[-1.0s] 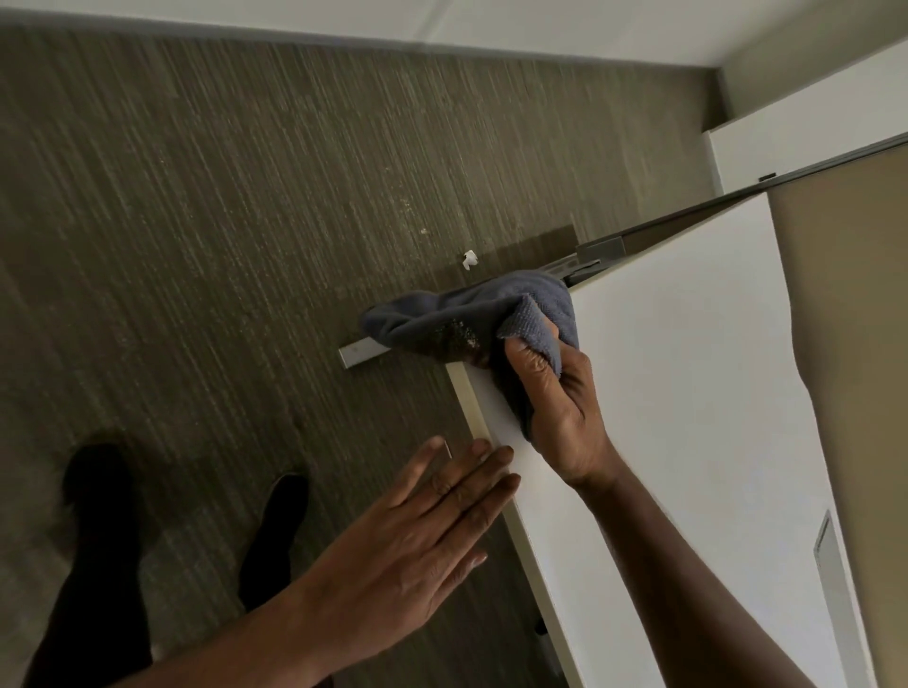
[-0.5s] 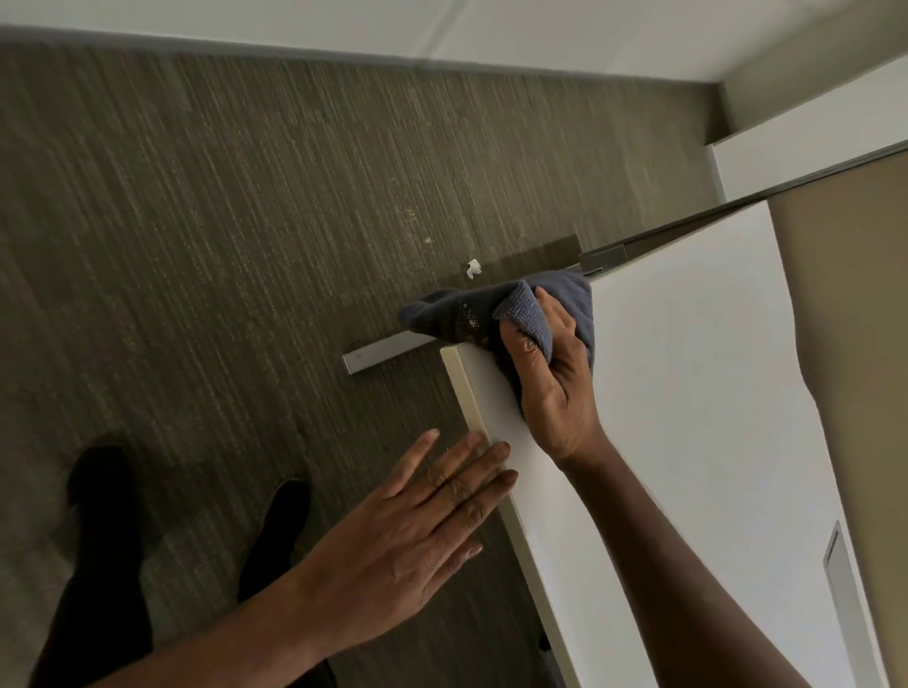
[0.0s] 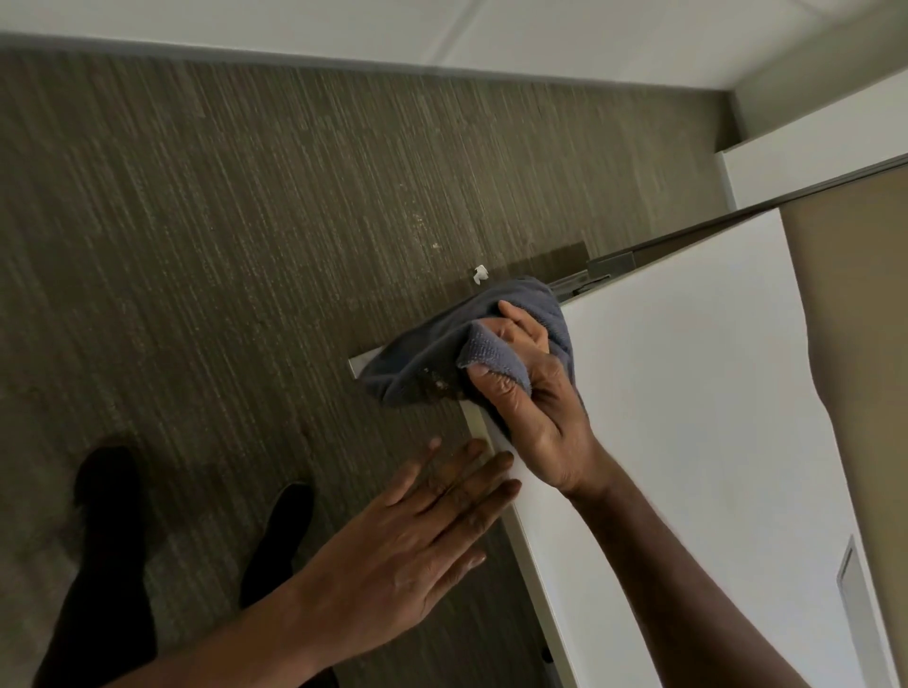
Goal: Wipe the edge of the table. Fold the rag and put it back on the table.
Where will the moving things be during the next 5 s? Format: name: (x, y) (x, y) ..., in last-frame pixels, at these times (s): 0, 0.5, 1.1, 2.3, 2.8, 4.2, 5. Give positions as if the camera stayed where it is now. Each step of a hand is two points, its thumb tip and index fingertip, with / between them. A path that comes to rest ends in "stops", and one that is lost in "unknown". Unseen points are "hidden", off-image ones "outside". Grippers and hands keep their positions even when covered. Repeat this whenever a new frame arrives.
blue-grey rag: (475, 345) (572, 296) (618, 261) (525, 289) (458, 316) (814, 327) outside
left hand: (480, 544)/(500, 466) (479, 542)/(502, 470) (482, 539)/(501, 469) (375, 384)/(374, 316) (350, 314)/(354, 272) (738, 181)/(783, 117) outside
right hand: (478, 355)/(452, 331) (619, 298)/(579, 273) (643, 262)/(623, 247) (550, 299)/(542, 266) (448, 342)/(435, 310) outside outside

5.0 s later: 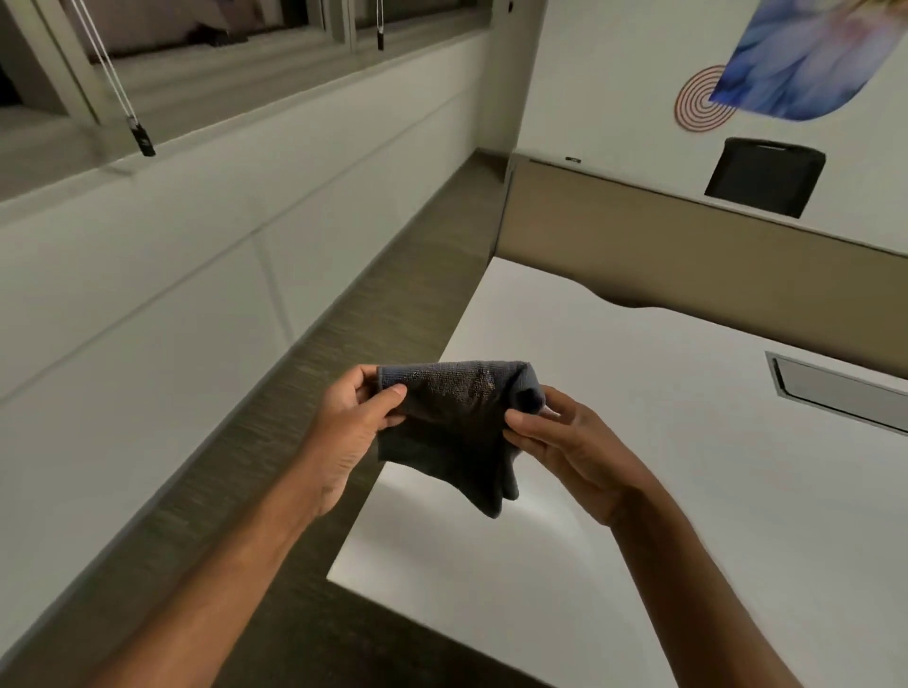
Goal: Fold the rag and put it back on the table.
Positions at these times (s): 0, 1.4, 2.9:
blue-grey rag: (457, 423) (557, 282) (537, 308)
left hand: (400, 391)/(401, 378) (525, 264)/(531, 262) (504, 327)/(508, 325)
right hand: (506, 418)/(497, 391) (573, 292)/(585, 280) (560, 343)/(547, 331)

